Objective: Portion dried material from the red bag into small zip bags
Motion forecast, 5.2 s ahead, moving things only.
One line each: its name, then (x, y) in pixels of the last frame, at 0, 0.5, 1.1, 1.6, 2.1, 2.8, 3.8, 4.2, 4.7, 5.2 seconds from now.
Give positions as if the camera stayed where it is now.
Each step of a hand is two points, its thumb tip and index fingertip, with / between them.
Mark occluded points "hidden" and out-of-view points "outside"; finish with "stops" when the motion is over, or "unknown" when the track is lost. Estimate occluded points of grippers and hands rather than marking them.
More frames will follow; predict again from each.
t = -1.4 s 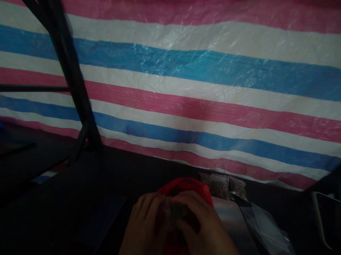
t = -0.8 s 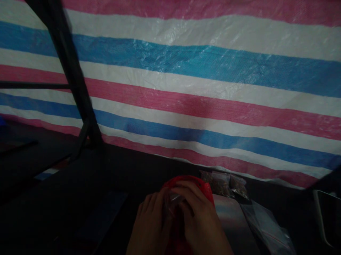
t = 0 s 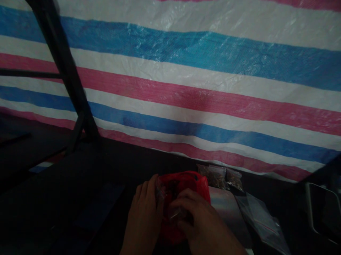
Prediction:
red plastic bag: (181, 202) (181, 202) (176, 200) (174, 196) (176, 192) (171, 197) (172, 198) (172, 198) (172, 198) (168, 200)
small clear zip bag: (160, 191) (165, 213) (139, 201) (140, 195) (155, 203) (140, 196) (150, 198) (146, 197) (150, 207) (137, 201)
small clear plastic scoop: (179, 214) (183, 204) (178, 201) (175, 198) (162, 195) hidden (158, 193) (156, 190) (176, 205) (171, 200)
left hand: (158, 189)/(158, 179) (165, 206)/(155, 193) (154, 205)/(145, 191) (153, 196)/(149, 187) (166, 196)/(164, 183) (151, 194)/(149, 183) (156, 194)/(160, 186) (158, 191)/(157, 185) (158, 207)/(148, 200) (155, 199)/(146, 190)
right hand: (188, 219)/(169, 212) (197, 215)/(179, 202) (184, 217)/(169, 199) (174, 205)/(165, 188) (171, 202)/(150, 188) (176, 201)/(164, 189) (165, 202)/(147, 186) (169, 194)/(148, 184) (187, 212)/(170, 203) (175, 209)/(165, 194)

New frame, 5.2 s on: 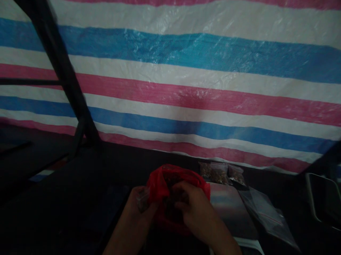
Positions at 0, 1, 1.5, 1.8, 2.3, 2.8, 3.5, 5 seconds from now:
red plastic bag: (174, 196) (172, 196) (172, 196) (172, 196) (170, 197) (171, 195) (172, 189) (165, 194)
small clear zip bag: (143, 200) (153, 202) (152, 202) (158, 214) (146, 209) (148, 206) (160, 203) (140, 201)
small clear plastic scoop: (176, 198) (162, 195) (173, 184) (182, 197) hidden hidden (167, 197) hidden
left hand: (161, 197)/(151, 189) (158, 195)/(161, 193) (163, 189)/(159, 188) (159, 201)/(155, 207) (157, 200)/(152, 198) (161, 196)/(154, 194) (167, 193)/(166, 188) (154, 191)/(150, 193)
right hand: (181, 207)/(169, 192) (170, 199)/(150, 190) (181, 190)/(165, 178) (194, 202)/(177, 188) (194, 212)/(176, 200) (183, 210)/(169, 199) (177, 203)/(154, 196) (182, 203)/(168, 194)

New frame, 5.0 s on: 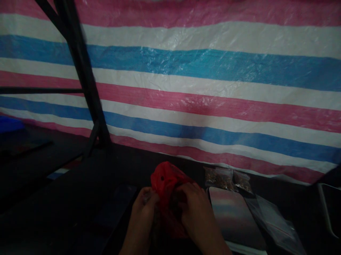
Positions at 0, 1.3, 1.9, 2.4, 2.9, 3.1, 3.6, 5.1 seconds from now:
red plastic bag: (172, 195) (176, 193) (176, 193) (176, 193) (176, 193) (176, 193) (176, 189) (173, 188)
small clear zip bag: (148, 200) (160, 200) (160, 210) (162, 201) (170, 221) (164, 211) (151, 207) (164, 203)
small clear plastic scoop: hidden (167, 193) (186, 205) (187, 205) hidden hidden hidden (176, 191)
left hand: (161, 191)/(157, 193) (167, 193)/(168, 191) (168, 194)/(160, 184) (172, 192)/(169, 192) (171, 213)/(170, 212) (165, 210)/(167, 207) (166, 205)/(163, 198) (173, 196)/(171, 196)
right hand: (187, 206)/(174, 196) (178, 196)/(159, 188) (196, 210)/(178, 198) (202, 211)/(185, 198) (195, 211)/(179, 202) (196, 213)/(180, 204) (190, 215)/(174, 202) (184, 199)/(170, 187)

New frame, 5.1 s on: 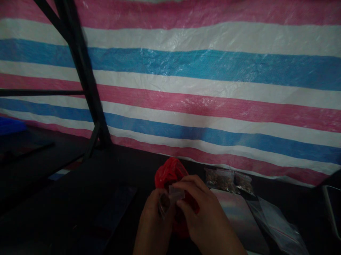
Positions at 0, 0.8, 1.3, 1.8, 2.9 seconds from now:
small clear zip bag: (164, 205) (152, 201) (148, 200) (160, 203) (178, 210)
small clear plastic scoop: (176, 193) (175, 202) (174, 198) (174, 192) hidden
left hand: (173, 197)/(171, 198) (164, 200)/(160, 195) (165, 198)/(159, 193) (166, 195)/(165, 193) (186, 204)/(179, 197)
right hand: (184, 201)/(170, 189) (187, 207)/(173, 197) (182, 215)/(169, 202) (179, 201)/(166, 184) (183, 183)/(179, 187)

